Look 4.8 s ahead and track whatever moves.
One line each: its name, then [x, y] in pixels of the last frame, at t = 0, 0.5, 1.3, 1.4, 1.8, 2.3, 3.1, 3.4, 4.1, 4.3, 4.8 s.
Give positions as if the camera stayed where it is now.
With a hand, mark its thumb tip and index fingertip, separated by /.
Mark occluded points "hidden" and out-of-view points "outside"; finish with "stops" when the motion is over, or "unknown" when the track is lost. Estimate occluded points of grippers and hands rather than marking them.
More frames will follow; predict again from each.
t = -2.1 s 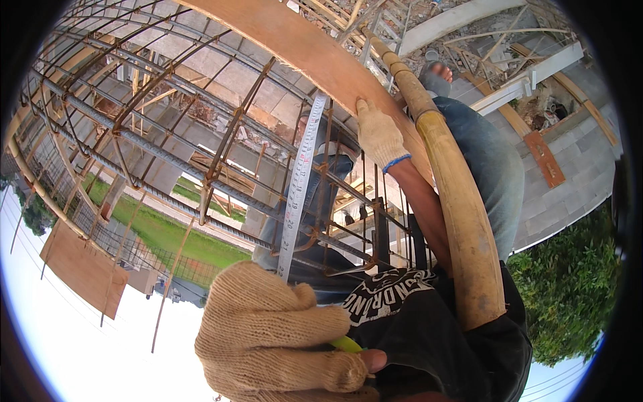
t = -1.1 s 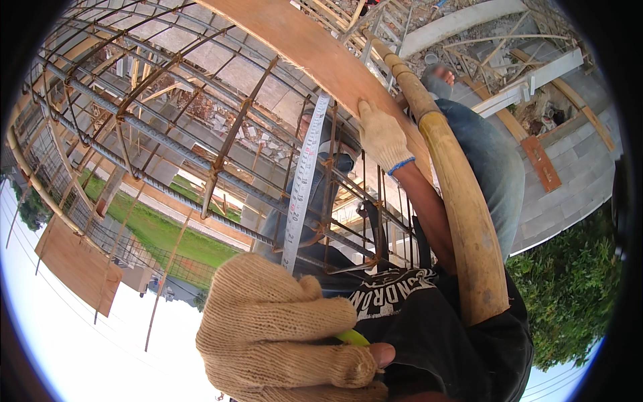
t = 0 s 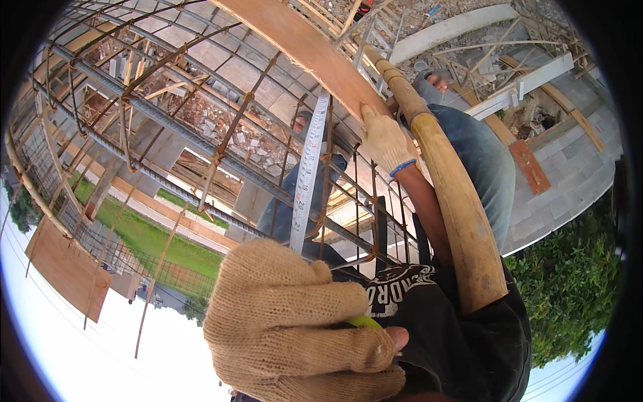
green and black tape measure: [362, 325] [355, 327] [353, 348] [359, 349] [360, 322] [372, 327] [352, 340] [352, 339] [317, 364] [315, 368] [283, 359]
left hand: [387, 367]/[387, 366] [354, 351]/[351, 366] [386, 382]/outside [384, 372]/[391, 401] [383, 342]/[397, 358] [417, 351]/[416, 362] [379, 341]/[373, 355] [374, 340]/[371, 357] [306, 362]/[303, 391] [310, 366]/[312, 397] [278, 378]/outside
right hand: [364, 127]/[366, 111] [360, 128]/[360, 110] [364, 132]/[363, 113] [361, 132]/[360, 113] [362, 130]/[361, 114] [363, 131]/[361, 116] [363, 134]/[361, 111] [359, 139]/[358, 108] [360, 140]/[354, 103] [357, 142]/[355, 106] [351, 132]/[355, 103]

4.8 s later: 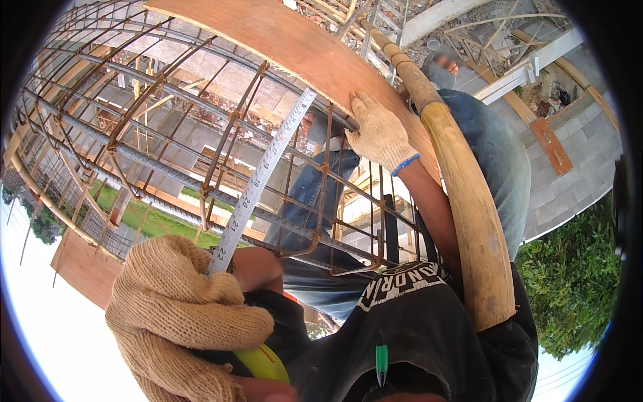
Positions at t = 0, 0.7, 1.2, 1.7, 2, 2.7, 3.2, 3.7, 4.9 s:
green and black tape measure: [253, 364] [260, 359] [258, 354] [261, 353] [279, 363] [300, 366] [295, 367] [290, 367] outside
long plywood board: [321, 58] [318, 58] [321, 62] [319, 63] [320, 64] [323, 66] [323, 68] [324, 67] [302, 38]
left hand: [245, 379]/outside [276, 366]/[293, 393] [278, 361]/[294, 382] [273, 360]/[273, 364] [209, 375]/[219, 364] [263, 393]/[274, 386] [255, 398]/[263, 381] [256, 395]/[264, 385] outside
right hand: [354, 126]/[355, 95] [354, 130]/[355, 102] [360, 130]/[360, 107] [358, 134]/[359, 108] [356, 135]/[356, 106] [356, 133]/[358, 107] [358, 128]/[357, 107] [357, 133]/[357, 107] [362, 109]/[366, 97]

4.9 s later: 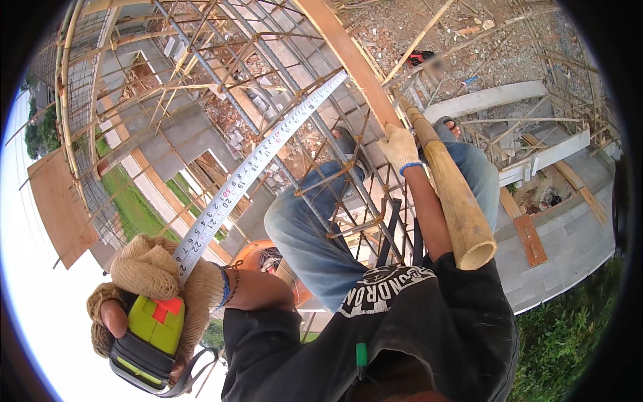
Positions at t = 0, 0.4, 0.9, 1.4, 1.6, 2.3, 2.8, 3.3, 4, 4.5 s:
green and black tape measure: [151, 337] outside outside outside outside [260, 237] [331, 189] [336, 199] [215, 276] [234, 286]
long plywood board: [362, 72] [355, 67] [351, 64] [350, 65] [354, 62] [355, 70] [357, 72] [361, 77] [357, 69] [366, 82]
left hand: [184, 380]/[112, 303] outside outside outside outside/[138, 393] [264, 217]/[254, 183] [348, 199]/[356, 191] [357, 205]/[348, 177] [237, 276]/[220, 257] [233, 290]/[233, 282]

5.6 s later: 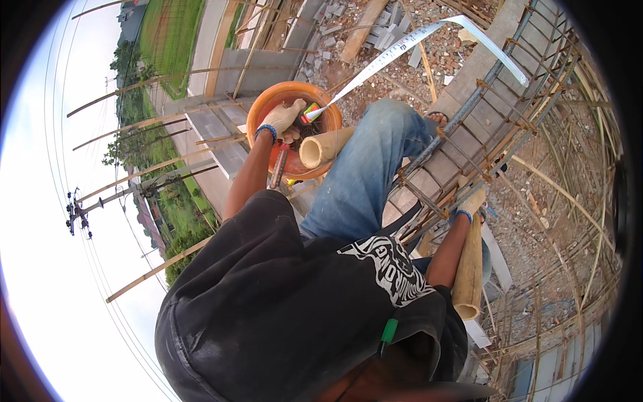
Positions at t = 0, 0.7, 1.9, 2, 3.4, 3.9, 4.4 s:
green and black tape measure: [309, 113] [309, 128] stops
long plywood board: [488, 159] [499, 148] [501, 159] [501, 159] [481, 165] [495, 172] [492, 166]
left hand: [303, 104]/[302, 118] [291, 128]/[286, 127] [282, 143]/[279, 142] [281, 145]/[278, 144] [304, 153]/[303, 149] [336, 154]/[328, 155] [342, 157]/[333, 158]
right hand: [463, 177]/[467, 179] [464, 176]/[470, 180] [470, 187]/[472, 192] [472, 188]/[474, 193] [468, 202]/[468, 198] [465, 202]/[464, 203] [462, 201]/[463, 200]

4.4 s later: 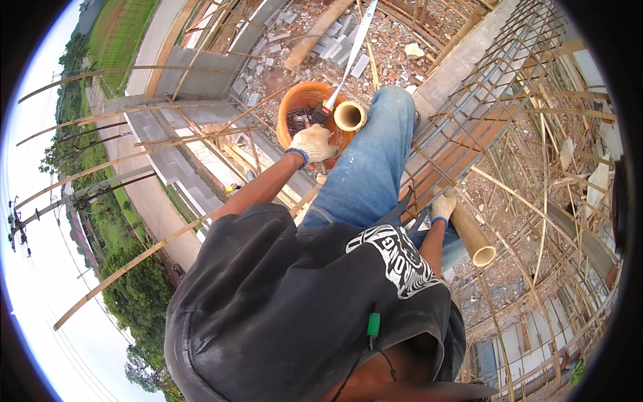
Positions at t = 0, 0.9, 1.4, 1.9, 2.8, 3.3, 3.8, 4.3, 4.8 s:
claw hammer with red handle: [318, 161] [318, 161] [318, 161] [318, 161] [318, 161] [318, 161] [318, 161] [309, 153] [303, 150]
left hand: [336, 142]/[324, 145] [293, 150]/[295, 144] [301, 154]/[298, 147] unknown

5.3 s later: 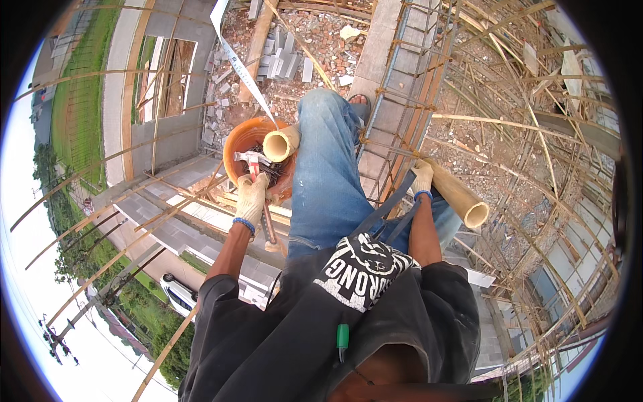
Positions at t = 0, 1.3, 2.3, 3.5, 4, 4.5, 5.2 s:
claw hammer with red handle: [260, 196] [519, 266] [479, 212] [489, 219] stops
long plywood board: [421, 116] [427, 118] [423, 125] [422, 143] [419, 144] [417, 145] [415, 149]
left hand: [264, 175]/[260, 179] [501, 264]/[508, 256] [489, 229]/[480, 216] [247, 164]/[249, 162] [250, 181]/[249, 179] [247, 183]/[248, 178] [254, 190]/[256, 182]

